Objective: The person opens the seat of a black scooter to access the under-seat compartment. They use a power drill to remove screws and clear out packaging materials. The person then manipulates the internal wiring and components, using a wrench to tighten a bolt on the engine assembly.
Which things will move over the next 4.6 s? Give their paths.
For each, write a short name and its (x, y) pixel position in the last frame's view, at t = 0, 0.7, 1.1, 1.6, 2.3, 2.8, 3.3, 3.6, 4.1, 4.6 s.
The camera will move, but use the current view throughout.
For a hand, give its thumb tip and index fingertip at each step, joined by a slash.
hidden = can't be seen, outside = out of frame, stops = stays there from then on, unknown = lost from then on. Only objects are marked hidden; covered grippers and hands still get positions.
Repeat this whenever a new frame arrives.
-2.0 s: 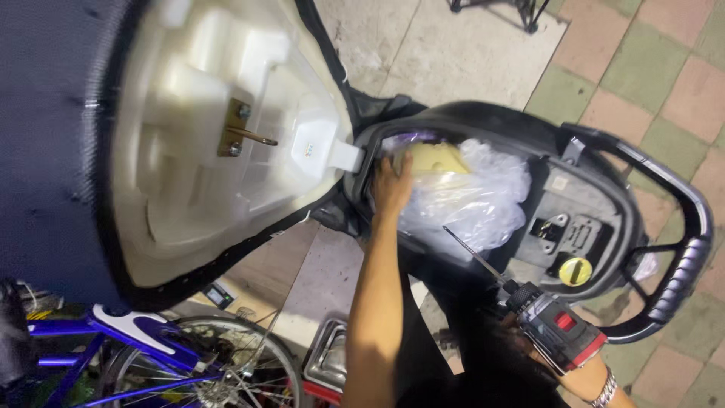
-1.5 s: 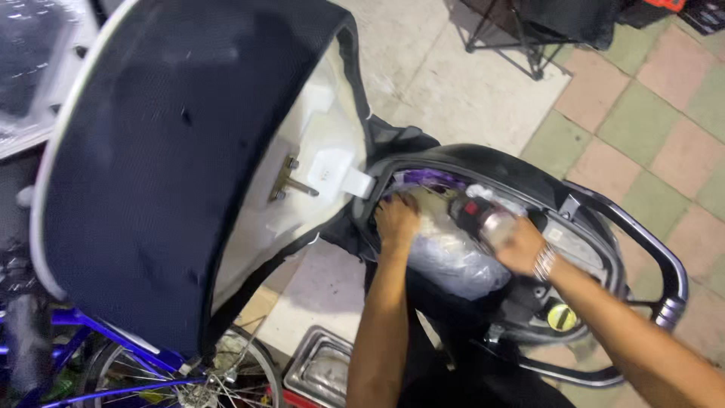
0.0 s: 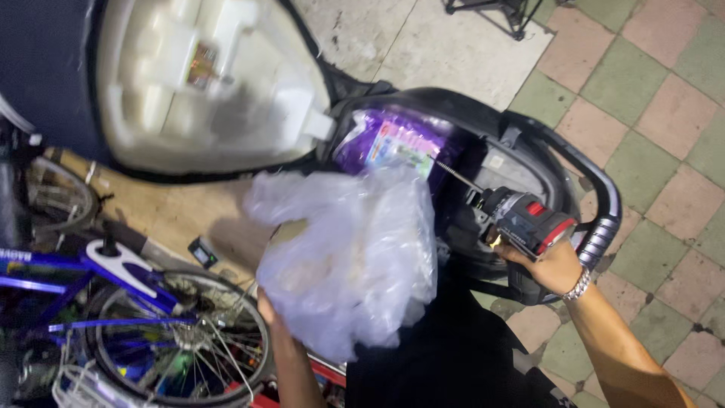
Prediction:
red and black cordless drill: (527, 222) (347, 295) (309, 273) (331, 253) (338, 232) (337, 239) (382, 323) (430, 347) (446, 244) (391, 174)
translucent plastic bag of items: (349, 258) (235, 310) (249, 267) (251, 248) stops
purple plastic packet: (394, 145) (394, 145) (394, 145) (394, 145) (394, 145) (394, 145) (394, 145) (397, 167) (416, 175) (423, 167)
left hand: (272, 280)/(277, 264) (212, 361)/(222, 338) (240, 301)/(250, 292) (283, 271)/(290, 271) (285, 183)/(282, 179) (305, 157)/(299, 150) (321, 223)/(319, 216) (373, 160)/(358, 139) (416, 190)/(402, 160) (417, 202)/(406, 177)
right hand: (500, 253)/(498, 240) (347, 324)/(344, 308) (304, 295)/(307, 289) (324, 271)/(325, 265) (328, 246)/(331, 240) (325, 256)/(329, 251) (373, 334)/(377, 318) (412, 347)/(419, 317) (445, 268)/(438, 248) (396, 192)/(404, 155)

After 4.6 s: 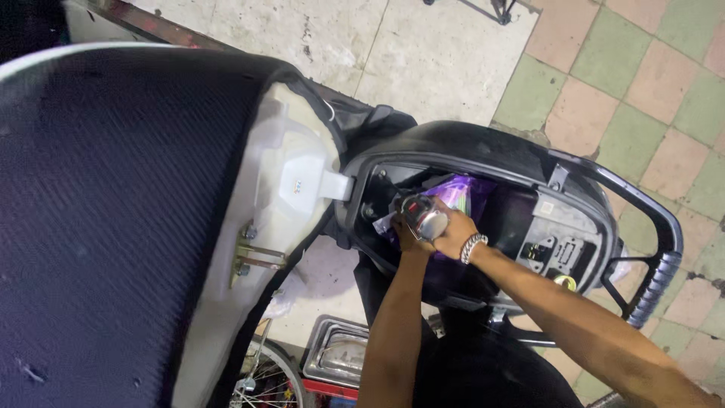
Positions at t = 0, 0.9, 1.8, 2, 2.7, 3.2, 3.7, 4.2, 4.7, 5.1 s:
red and black cordless drill: (423, 216) (414, 195) (437, 197) (443, 228) hidden hidden hidden hidden (376, 252) (369, 243)
left hand: (441, 227)/(424, 201) (447, 225)/(432, 203) (450, 222)/(432, 207) (444, 227)/(425, 210) (435, 227)/(416, 203) (433, 225)/(414, 197) (432, 225)/(413, 193) (435, 226)/(417, 189) (379, 264)/(371, 256) (382, 238)/(355, 231)
right hand: (432, 236)/(432, 194) (413, 215)/(423, 194) (437, 220)/(439, 208) (441, 241)/(449, 227) (432, 251)/(431, 243) (430, 253)/(430, 244) (419, 259)/(419, 253) (414, 258)/(423, 245) (385, 267)/(388, 227) (373, 262)/(390, 227)

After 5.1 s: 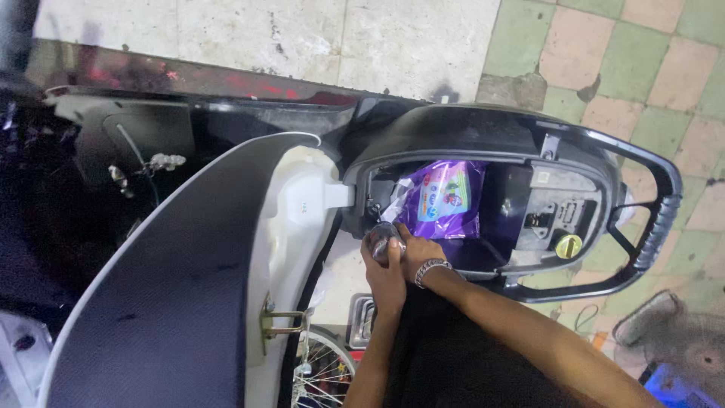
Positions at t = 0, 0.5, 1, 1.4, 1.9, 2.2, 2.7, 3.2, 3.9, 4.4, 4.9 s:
red and black cordless drill: (384, 243) (388, 249) (435, 284) (509, 312) (570, 357) (573, 380) (545, 291) (535, 234) hidden hidden hidden
left hand: (394, 240)/(368, 234) (382, 246)/(375, 239) (387, 206)/(387, 204) (406, 218)/(403, 211) (531, 291)/(522, 287) (562, 329)/(545, 331) (568, 296)/(557, 298) (524, 251)/(515, 252) (706, 243)/(693, 240) outside outside
right hand: (392, 258)/(400, 220) (406, 269)/(404, 225) (456, 303)/(448, 250) (524, 334)/(527, 276) (561, 377)/(600, 335) (562, 400)/(596, 365) (535, 307)/(543, 303) (524, 234)/(531, 245) (672, 255)/(661, 257) outside outside

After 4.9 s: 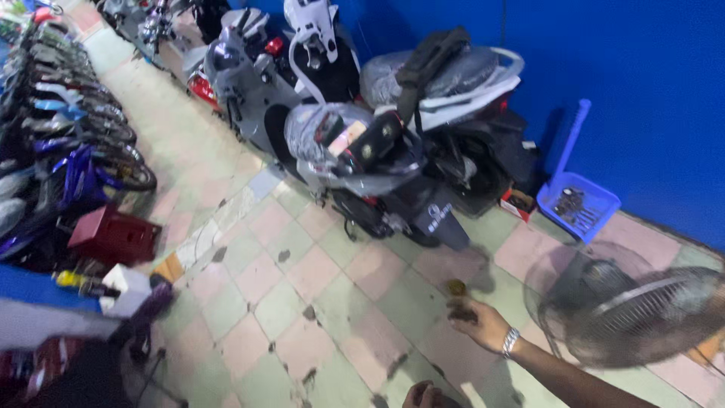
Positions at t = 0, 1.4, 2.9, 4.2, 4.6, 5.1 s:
black portable speaker with LED rings: (374, 141) (383, 110) (347, 81) (344, 76) (346, 82) (338, 70)
white charging cable: hidden (363, 6) (363, 46) (339, 62) stops
left hand: (431, 380)/(430, 378) (333, 22)/(333, 18) (327, 52)/(331, 54) (322, 34)/(325, 36) stops
right hand: (456, 324)/(453, 307) (400, 113)/(406, 116) (362, 89)/(362, 95) (363, 89)/(361, 95) (367, 95)/(364, 101) (358, 86)/(356, 93)

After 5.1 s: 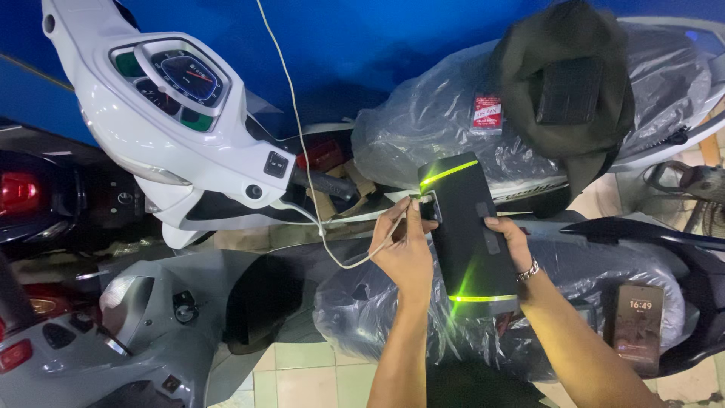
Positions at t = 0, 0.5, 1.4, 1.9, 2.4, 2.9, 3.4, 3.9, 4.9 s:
black portable speaker with LED rings: (468, 236) (450, 210) (434, 113) (471, 113) hidden hidden hidden hidden hidden
white charging cable: (309, 181) (307, 171) (291, 31) hidden hidden hidden hidden hidden hidden
left hand: (413, 205)/(410, 199) (408, 198)/(397, 185) (406, 275)/(406, 268) (456, 288)/(454, 280) (691, 314)/(684, 312) outside outside outside outside
right hand: (490, 222)/(472, 228) (467, 205)/(457, 208) (440, 92)/(456, 90) (559, 255)/(555, 238) outside outside outside outside outside

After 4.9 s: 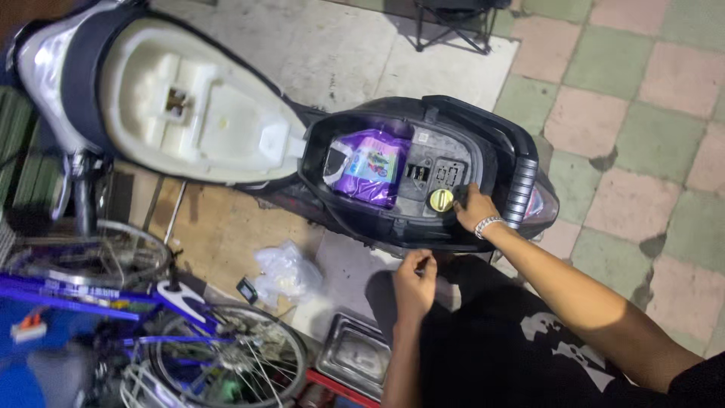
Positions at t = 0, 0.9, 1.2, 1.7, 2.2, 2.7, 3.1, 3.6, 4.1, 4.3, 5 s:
black scooter seat with white underside: (181, 100) (184, 92) (185, 99) (182, 92) (171, 98) (305, 117) (356, 139) (407, 143) (686, 294) (691, 312) (602, 257)
black under-seat storage tub: (394, 172) (394, 164) (396, 166) (396, 163) (384, 162) (417, 167) hidden hidden hidden hidden hidden
left hand: (432, 258)/(429, 253) (396, 225)/(390, 215) (396, 222)/(389, 214) (386, 222)/(381, 212) (185, 157)/(152, 169) (316, 203)/(263, 166) (267, 165)/(292, 175) (285, 130)/(313, 129) (628, 200)/(617, 182) (652, 232)/(643, 231) (577, 243)/(559, 236)
right hand: (455, 203)/(466, 191) (458, 211)/(483, 206) (458, 212)/(478, 209) (456, 212)/(478, 204) (457, 196)/(471, 192) (479, 168)/(472, 169) (385, 175)/(457, 140) (514, 249)/(564, 227) unknown

